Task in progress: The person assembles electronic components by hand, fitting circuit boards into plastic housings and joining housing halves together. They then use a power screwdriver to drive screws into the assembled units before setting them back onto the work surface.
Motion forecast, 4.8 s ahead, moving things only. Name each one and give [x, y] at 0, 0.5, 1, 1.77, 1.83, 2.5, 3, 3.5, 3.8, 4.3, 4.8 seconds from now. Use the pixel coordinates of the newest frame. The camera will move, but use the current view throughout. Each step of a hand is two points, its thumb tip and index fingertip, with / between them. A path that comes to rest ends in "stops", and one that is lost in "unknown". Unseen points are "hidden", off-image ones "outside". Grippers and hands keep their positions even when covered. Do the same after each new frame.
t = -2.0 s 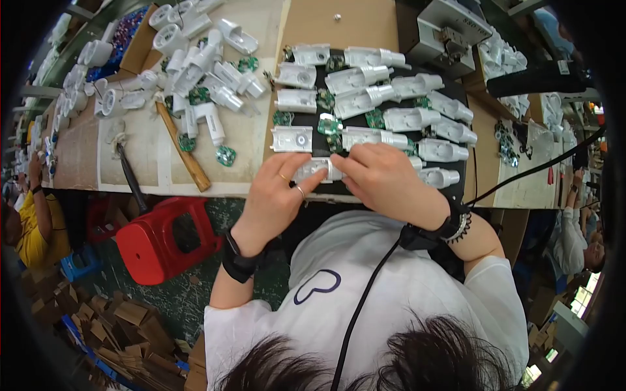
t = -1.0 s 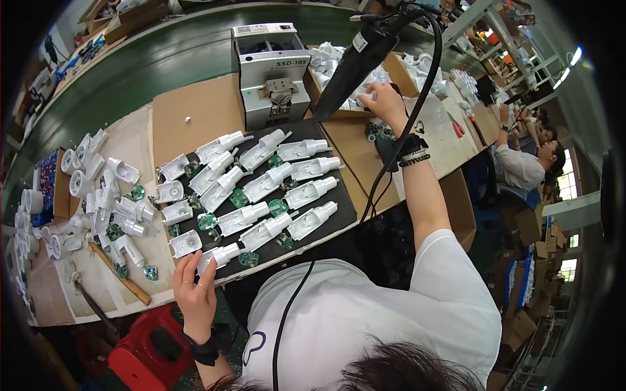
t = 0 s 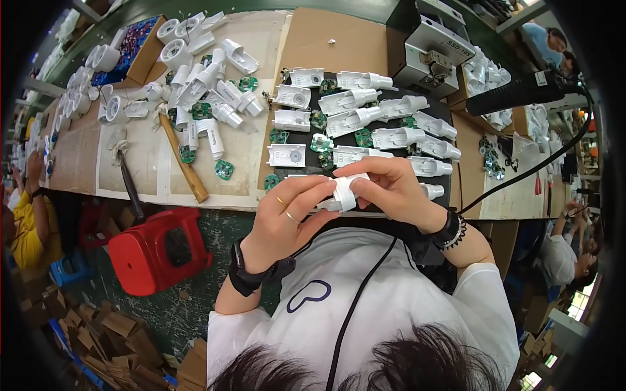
white threaded neck piece: [349, 191] [344, 163] [314, 151] [311, 153] [312, 153] [305, 156] [309, 152] [307, 156] [316, 155] stops
white threaded neck piece: hidden hidden hidden hidden hidden hidden hidden [568, 138] [461, 137] [336, 152] [342, 123]
left hand: [333, 214]/[334, 184] [294, 185]/[295, 158] [282, 167]/[279, 144] [281, 170]/[296, 156] [280, 170]/[297, 157] [272, 171]/[285, 160] [273, 168]/[286, 158] [267, 172]/[276, 152] [303, 173]/[306, 137] [337, 172]/[324, 133] [304, 153]/[296, 123]
right hand: [350, 193]/[338, 177] [356, 176]/[341, 146] [324, 161]/[309, 143] [325, 162]/[310, 145] [329, 162]/[314, 144] [495, 106]/[496, 98] [472, 98]/[474, 95] [572, 154]/[578, 141] [462, 165]/[466, 105] [359, 162]/[333, 124] [356, 141]/[346, 116]

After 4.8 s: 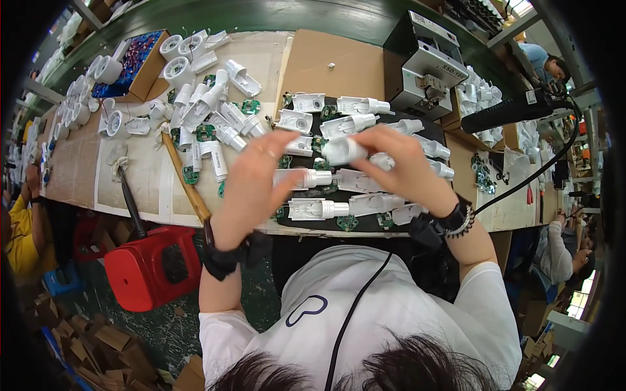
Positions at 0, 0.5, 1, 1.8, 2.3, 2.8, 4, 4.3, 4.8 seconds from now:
white threaded neck piece: [344, 151] [328, 146] [323, 146] [317, 151] stops
white threaded neck piece: hidden hidden hidden hidden hidden hidden [571, 165] [480, 176] [319, 113]
left hand: [308, 178]/[300, 150] [282, 158]/[280, 152] [282, 158]/[285, 152] [279, 156]/[283, 152] [272, 162]/[292, 153] [265, 162]/[291, 150] [274, 143]/[282, 125] [282, 128]/[284, 115] [291, 131]/[289, 122]
right hand: [356, 167]/[348, 144] [337, 157]/[327, 136] [331, 156]/[322, 138] [324, 160]/[318, 147] [329, 165]/[322, 143] [554, 196]/[560, 187] [561, 163]/[572, 152] [484, 184]/[506, 176] [324, 121]/[334, 112]

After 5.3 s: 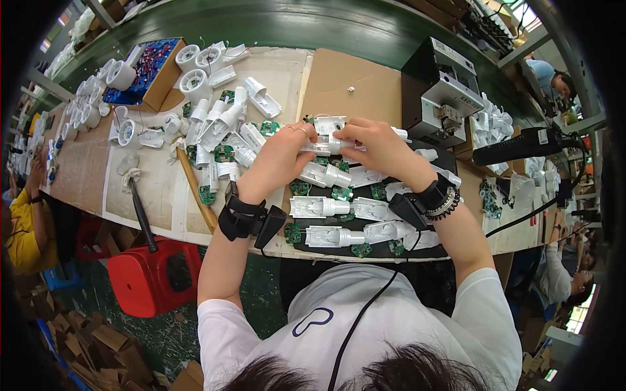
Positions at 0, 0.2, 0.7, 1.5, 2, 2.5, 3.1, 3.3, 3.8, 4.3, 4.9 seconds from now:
white plastic housing shell: [315, 146] [314, 146] [313, 147] [314, 147] [316, 147] [321, 145] [329, 152] [329, 150] [310, 142] [322, 138] [324, 140]
white threaded neck piece: [340, 145] [340, 144] [337, 144] [339, 149] [339, 148] [351, 149] [372, 158] [371, 155] [340, 145] [349, 142] [344, 142]
left hand: [311, 155]/[312, 142] [309, 157]/[314, 149] [308, 157]/[313, 153] [307, 160]/[324, 152] [308, 160]/[326, 152] [308, 159]/[330, 150] [310, 170]/[339, 158] [308, 167]/[339, 155] [302, 155]/[320, 144] [312, 151]/[321, 144] [286, 158]/[297, 143]
right hand: [343, 152]/[338, 138] [344, 151]/[337, 137] [343, 151]/[335, 136] [346, 159]/[339, 146] [348, 163]/[340, 148] [375, 139]/[365, 123] [384, 165]/[374, 134] [354, 165]/[343, 136] [409, 147]/[407, 97] [554, 226]/[561, 207] [504, 146]/[509, 140]

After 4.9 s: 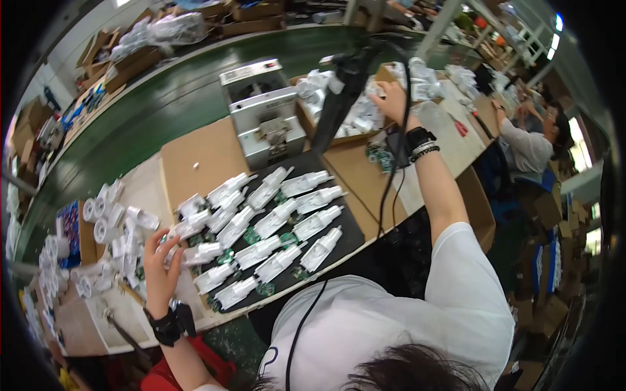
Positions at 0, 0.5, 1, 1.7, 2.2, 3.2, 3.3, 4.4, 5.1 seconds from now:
white threaded neck piece: hidden [488, 75] [187, 196] [195, 191] [198, 195] stops
black electric screwdriver: [342, 96] [342, 96] [342, 96] [342, 96] [342, 96] [342, 96] [342, 96] [305, 63] [342, 103]
left hand: [177, 253]/[176, 239] [185, 229]/[183, 217] [196, 208]/[192, 193] [194, 212]/[191, 196] [193, 213]/[190, 196] [191, 215]/[198, 203] [189, 213]/[196, 202] [305, 254]/[300, 234] [333, 208]/[318, 197]
right hand: [375, 95]/[378, 85] [463, 80]/[465, 75] [215, 193]/[181, 183] [213, 191]/[194, 183] [216, 194]/[201, 189] [217, 167]/[182, 137] [335, 156]/[289, 114] [275, 74]/[276, 47] [323, 115]/[310, 79]

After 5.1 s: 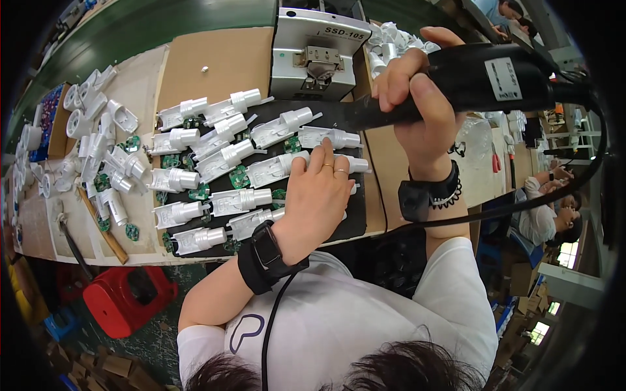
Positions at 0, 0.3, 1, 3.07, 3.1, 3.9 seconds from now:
black electric screwdriver: [465, 83] [438, 87] [403, 97] [418, 54] [426, 62] [412, 52]
left hand: [348, 183]/[336, 164] [348, 187]/[335, 169] [352, 187]/[337, 171] [330, 225]/[325, 208] [332, 224]/[326, 207] [347, 213]/[340, 191]
right hand: [416, 77]/[419, 25] [374, 98]/[383, 45] [341, 113]/[357, 78] [355, 47]/[365, 18] [364, 46]/[373, 17] [361, 54]/[373, 20]

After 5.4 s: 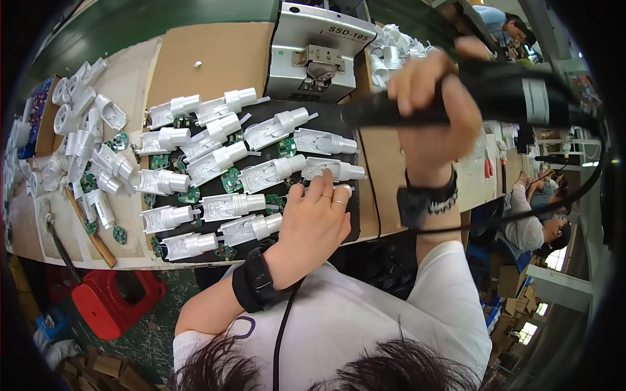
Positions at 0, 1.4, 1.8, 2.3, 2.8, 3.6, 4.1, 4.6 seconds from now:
black electric screwdriver: [479, 98] [418, 217] [408, 224] [413, 214] [474, 135] [393, 14] [462, 196] [410, 278]
left hand: [341, 215]/[337, 194] [327, 242]/[326, 219] [326, 242]/[325, 224] [322, 242]/[323, 224] [320, 240]/[322, 218] [294, 256]/[300, 251] [303, 262]/[303, 256] [308, 261]/[308, 253]
right hand: [445, 83]/[449, 37] [363, 236]/[383, 174] [342, 228]/[366, 188] [344, 226]/[362, 187] [411, 133]/[427, 85] outside [427, 192]/[446, 127] [354, 287]/[377, 238]

